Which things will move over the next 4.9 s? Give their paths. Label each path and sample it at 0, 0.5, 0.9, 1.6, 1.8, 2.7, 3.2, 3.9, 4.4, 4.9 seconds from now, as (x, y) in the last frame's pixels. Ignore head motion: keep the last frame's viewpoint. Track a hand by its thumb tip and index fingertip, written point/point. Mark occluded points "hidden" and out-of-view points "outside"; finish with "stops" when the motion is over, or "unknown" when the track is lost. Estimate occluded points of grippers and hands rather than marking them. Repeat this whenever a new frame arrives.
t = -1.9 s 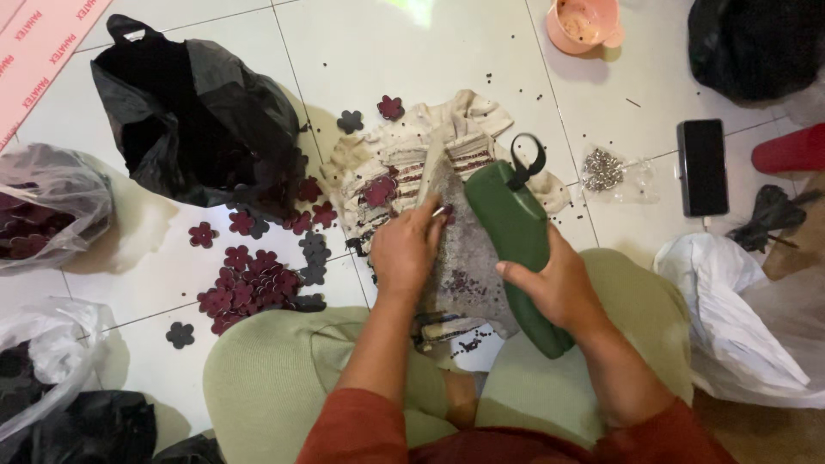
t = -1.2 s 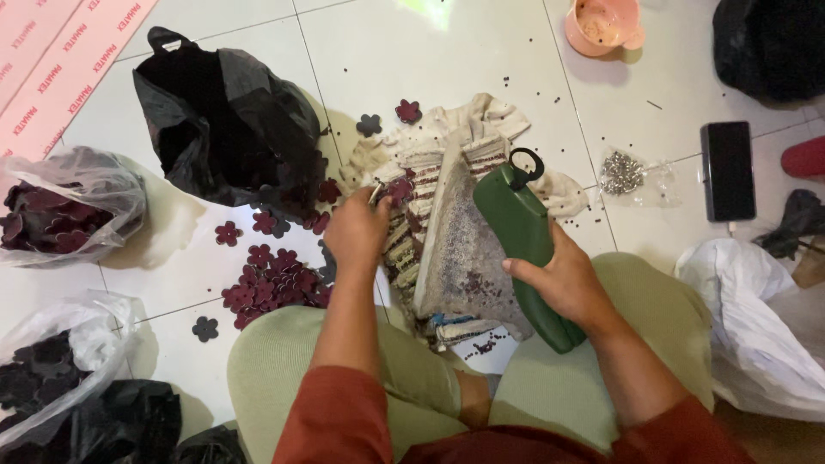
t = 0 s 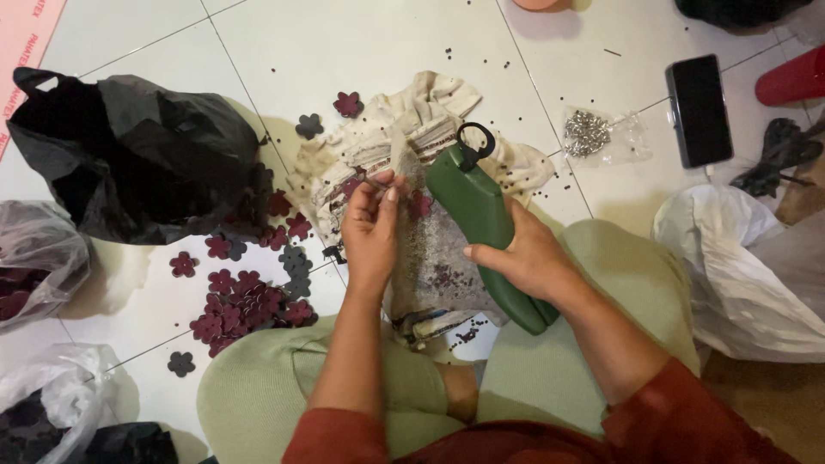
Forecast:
green plastic shoe last: (483, 229) (483, 230) (483, 230) (593, 250) (469, 233) (610, 189) (493, 219) (484, 237) (503, 217) (494, 216)
thin metal hole punch: (378, 184) (387, 189) (401, 195) (425, 193) hidden hidden (426, 194) (384, 192) (421, 203) (330, 207)
left hand: (389, 194)/(390, 178) (401, 196)/(403, 183) (410, 201)/(411, 187) (424, 214)/(427, 199) (425, 214)/(426, 189) (426, 213)/(429, 188) (426, 210)/(424, 187) (397, 199)/(397, 187) (424, 207)/(415, 191) (343, 217)/(327, 218)
right hand: (471, 253)/(492, 200) (470, 254)/(492, 198) (471, 256)/(495, 201) (473, 299)/(497, 202) (470, 276)/(494, 202) (534, 307)/(558, 216) (480, 258)/(507, 191) (482, 275)/(501, 196) (492, 241)/(526, 176) (482, 239)/(515, 175)

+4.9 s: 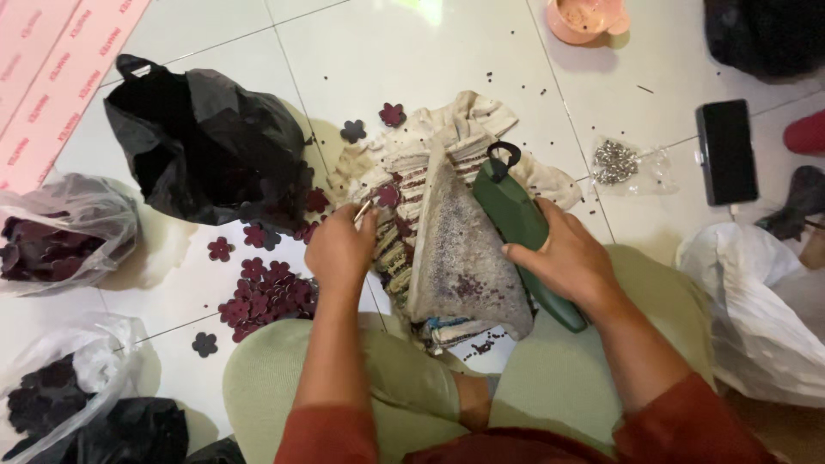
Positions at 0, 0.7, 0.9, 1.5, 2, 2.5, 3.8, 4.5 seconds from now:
green plastic shoe last: (521, 232) (519, 233) (518, 233) (517, 232) (517, 232) (516, 230) (752, 271) (732, 226)
thin metal hole punch: (363, 209) (426, 217) (417, 217) (410, 202) (414, 204) (427, 209) (454, 202) (457, 204)
maroon leather flower: (388, 196) (450, 216) stops
left hand: (375, 220)/(359, 219) (444, 223)/(428, 226) (436, 221)/(415, 228) (432, 206)/(429, 196) (432, 209)/(431, 199) (440, 212)/(442, 203) (457, 214)/(459, 197) (456, 219)/(460, 199)
right hand: (508, 253)/(543, 195) (506, 254)/(541, 197) (505, 255)/(540, 196) (505, 255)/(542, 195) (505, 256)/(542, 196) (505, 256)/(542, 196) (591, 345)/(641, 216) (578, 322)/(630, 223)

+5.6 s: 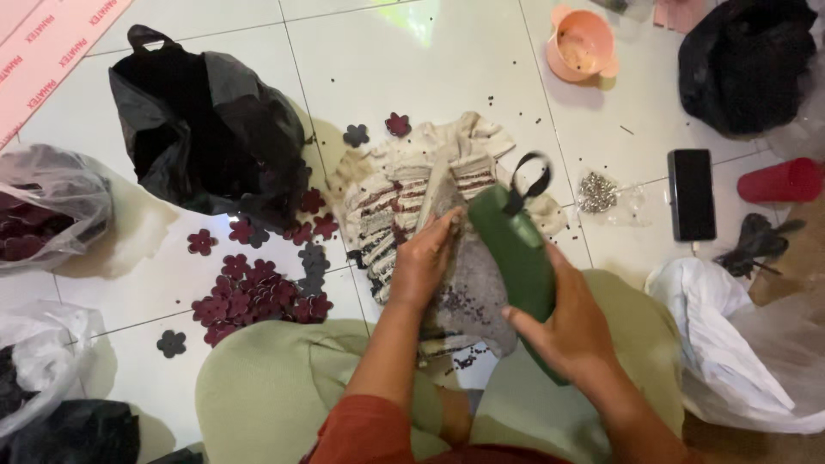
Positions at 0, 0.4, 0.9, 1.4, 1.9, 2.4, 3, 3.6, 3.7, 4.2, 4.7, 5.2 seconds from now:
green plastic shoe last: (520, 268) (502, 273) (503, 274) (518, 258) (514, 256) (511, 252) (509, 251) (509, 252) (510, 251) (510, 252) (509, 252) (509, 259)
thin metal hole punch: (455, 217) (447, 219) (413, 218) (417, 229) (315, 227) (315, 221) (386, 214) (395, 199) (401, 200) (410, 205) (422, 209) (455, 220)
maroon leather flower: (325, 226) (325, 226) (325, 226) (325, 226) (325, 226) (328, 228) (420, 224) (445, 222) (445, 222) (445, 222) (445, 222) hidden
left hand: (450, 235)/(455, 208) (445, 232)/(447, 210) (421, 224)/(415, 214) (422, 240)/(408, 232) (321, 235)/(306, 225) (322, 232)/(311, 213) (406, 224)/(397, 219) (405, 211)/(408, 200) (418, 214)/(418, 204) (428, 213)/(427, 206) (434, 215)/(436, 209) (448, 230)/(454, 215)
right hand: (510, 314)/(549, 244) (501, 327)/(526, 249) (497, 322)/(529, 247) (507, 297)/(542, 236) (503, 295)/(532, 234) (499, 289)/(536, 230) (498, 286)/(532, 230) (497, 287)/(532, 231) (496, 287)/(533, 231) (498, 287)/(534, 230) (496, 289)/(533, 232) (501, 297)/(536, 240)

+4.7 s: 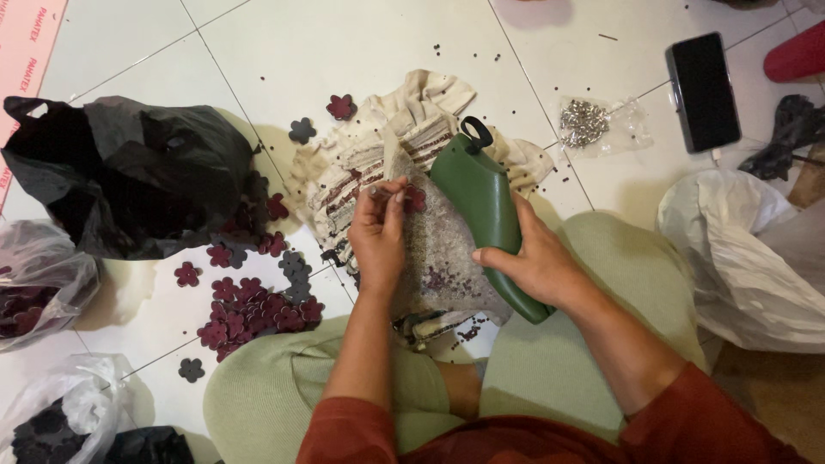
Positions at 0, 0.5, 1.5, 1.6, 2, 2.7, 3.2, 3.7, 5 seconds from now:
green plastic shoe last: (487, 215) (489, 222) (670, 294) (584, 221) (595, 177) (481, 228) (486, 220) (489, 208) (484, 212)
thin metal hole punch: (385, 192) (422, 194) hidden hidden hidden (410, 188) (405, 196) (326, 259) (365, 191)
left hand: (400, 194)/(399, 188) (418, 207)/(419, 190) (423, 204)/(422, 182) (423, 205)/(422, 181) (422, 203)/(423, 184) (415, 198)/(412, 179) (407, 205)/(396, 185) (341, 272)/(324, 263) (381, 191)/(376, 181)
right hand: (478, 258)/(512, 186) (486, 265)/(517, 194) (526, 339)/(559, 204) (475, 295)/(510, 187) (511, 296)/(542, 206) (480, 271)/(498, 190) (484, 257)/(511, 184) (482, 244)/(516, 175) (476, 246)/(505, 176)

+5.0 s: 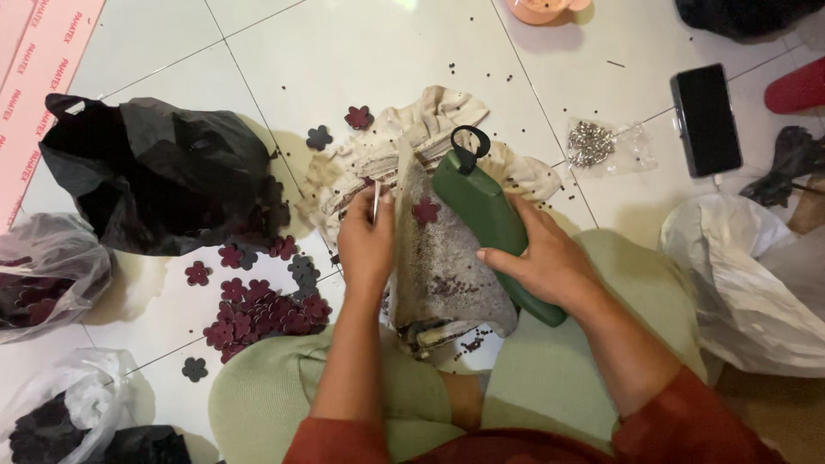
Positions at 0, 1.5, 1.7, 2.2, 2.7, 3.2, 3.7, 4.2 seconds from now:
green plastic shoe last: (492, 226) (488, 228) (549, 189) (476, 231) (473, 225) (465, 217) (489, 241) (487, 248)
thin metal hole punch: (376, 200) (430, 203) hidden hidden hidden hidden (422, 199) (381, 204)
left hand: (392, 200)/(387, 191) (426, 216)/(427, 194) (431, 214)/(430, 196) (437, 217)/(439, 200) (436, 218)/(435, 196) (434, 217)/(435, 194) (428, 209)/(423, 192) (395, 209)/(394, 197)
right hand: (484, 258)/(513, 191) (478, 261)/(510, 204) (522, 276)/(554, 201) (481, 276)/(513, 200) (479, 275)/(501, 210) (461, 279)/(495, 195) (483, 276)/(521, 205) (484, 282)/(511, 212)

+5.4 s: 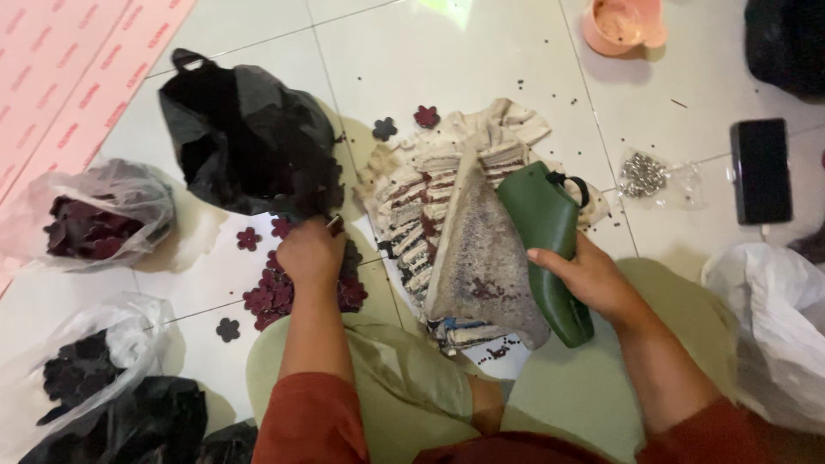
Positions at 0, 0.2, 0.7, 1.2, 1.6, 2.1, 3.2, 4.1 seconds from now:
green plastic shoe last: (545, 238) (543, 239) (540, 241) (537, 241) (536, 242) (537, 241) (524, 240) (634, 266)
thin metal hole punch: (333, 223) (336, 215) (475, 237) (441, 198) (438, 201) (451, 207) hidden hidden
left hand: (345, 229)/(322, 228) (342, 216)/(331, 217) (468, 239)/(462, 228) (453, 202)/(455, 189) (451, 206)/(451, 194) (462, 214)/(464, 198) (477, 223)/(482, 201) (484, 223)/(488, 203)
right hand: (536, 254)/(546, 236) (532, 254)/(542, 233) (528, 256)/(545, 232) (524, 258)/(544, 235) (524, 258)/(545, 235) (523, 260)/(545, 236) (524, 285)/(554, 218) (532, 293)/(588, 209)

